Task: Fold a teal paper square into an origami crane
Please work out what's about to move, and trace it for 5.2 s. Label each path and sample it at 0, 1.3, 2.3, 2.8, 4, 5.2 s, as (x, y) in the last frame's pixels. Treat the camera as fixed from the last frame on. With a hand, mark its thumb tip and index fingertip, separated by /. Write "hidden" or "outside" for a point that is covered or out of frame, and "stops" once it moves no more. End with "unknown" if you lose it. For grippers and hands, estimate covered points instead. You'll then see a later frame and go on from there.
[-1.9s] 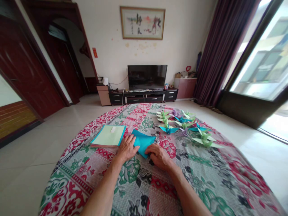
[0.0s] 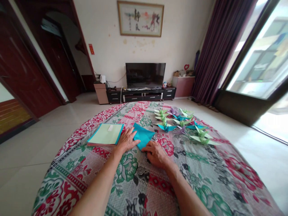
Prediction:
left hand: (139, 141)/(137, 132) (139, 140)/(138, 133) (140, 140)/(138, 133) (139, 140)/(138, 133) (139, 138)/(138, 130) (138, 132)/(138, 127)
right hand: (149, 152)/(141, 151) (147, 153)/(139, 149) (148, 152)/(139, 150) (144, 151)/(138, 146) (144, 151)/(138, 149) (144, 151)/(138, 148)

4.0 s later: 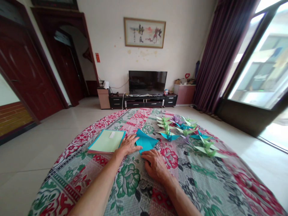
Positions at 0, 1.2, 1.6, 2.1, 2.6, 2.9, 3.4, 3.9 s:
left hand: (142, 147)/(140, 138) (140, 140)/(140, 134) (141, 140)/(142, 137) stops
right hand: (146, 162)/(140, 158) (147, 161)/(141, 158) (146, 161)/(141, 158) (146, 149)/(141, 144) (147, 147)/(143, 142) stops

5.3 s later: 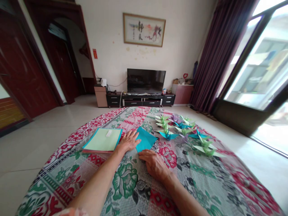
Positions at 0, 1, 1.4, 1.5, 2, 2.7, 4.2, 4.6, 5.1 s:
teal paper square: (144, 140) (145, 140) (149, 144) (147, 146) (149, 148) (149, 146) (150, 144) stops
left hand: (140, 140)/(138, 133) (134, 126)/(134, 126) (139, 148)/(143, 146) (139, 148)/(144, 146) (140, 146)/(143, 146) (140, 148)/(144, 150) (147, 149)/(147, 148) stops
right hand: (146, 160)/(137, 161) (144, 161)/(139, 162) (144, 164)/(138, 160) (150, 165)/(144, 155) (165, 160)/(155, 155) (159, 148)/(156, 149) (155, 146)/(155, 142) (154, 146)/(153, 145) (152, 148)/(151, 150)

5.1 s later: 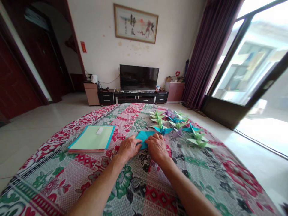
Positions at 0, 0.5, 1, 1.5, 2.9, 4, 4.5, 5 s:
left hand: (141, 145)/(142, 142) (141, 145)/(142, 143) (141, 145)/(141, 143) (134, 142)/(137, 142) (128, 153)/(129, 150) (128, 152)/(126, 154) (128, 149)/(130, 146) (133, 149)/(137, 147)
right hand: (147, 143)/(146, 145) (149, 144)/(146, 144) (148, 143)/(146, 146) (144, 143)/(144, 144) (138, 146)/(143, 142) stops

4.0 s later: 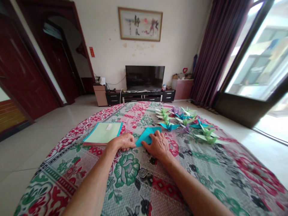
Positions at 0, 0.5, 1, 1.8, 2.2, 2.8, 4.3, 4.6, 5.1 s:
teal paper square: (146, 136) (146, 135) (149, 134) (151, 136) (150, 136) (147, 134) (145, 132) (145, 131) (146, 129)
left hand: (135, 146)/(133, 148) (135, 143)/(137, 141) (140, 144)/(143, 142) (140, 144)/(145, 140) (140, 144)/(145, 139) (143, 138)/(142, 127) (135, 132)/(133, 120) (133, 131)/(131, 119) (135, 129)/(132, 118)
right hand: (143, 142)/(150, 139) (143, 141)/(150, 138) (143, 141)/(150, 138) (160, 137)/(159, 137) (161, 137)/(159, 137) (159, 136)/(156, 136) (158, 137)/(156, 130) (155, 139)/(154, 130) (157, 140)/(156, 126)

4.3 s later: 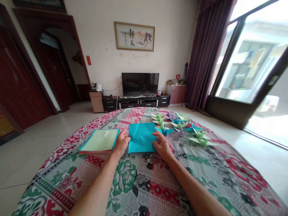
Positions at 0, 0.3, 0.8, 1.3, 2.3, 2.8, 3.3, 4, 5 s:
left hand: (131, 138)/(129, 127) (130, 137)/(128, 125) (131, 135)/(128, 124) (132, 135)/(130, 125) (132, 137)/(131, 127) (131, 136)/(129, 126) (130, 137)/(131, 130) (129, 137)/(130, 131) (135, 140)/(136, 141)
right hand: (154, 142)/(152, 135) (151, 144)/(150, 135) (153, 145)/(151, 132) (153, 143)/(153, 129) (154, 141)/(157, 128) (155, 143)/(155, 135) (155, 145)/(152, 133) (156, 143)/(151, 136) (153, 141)/(152, 143)

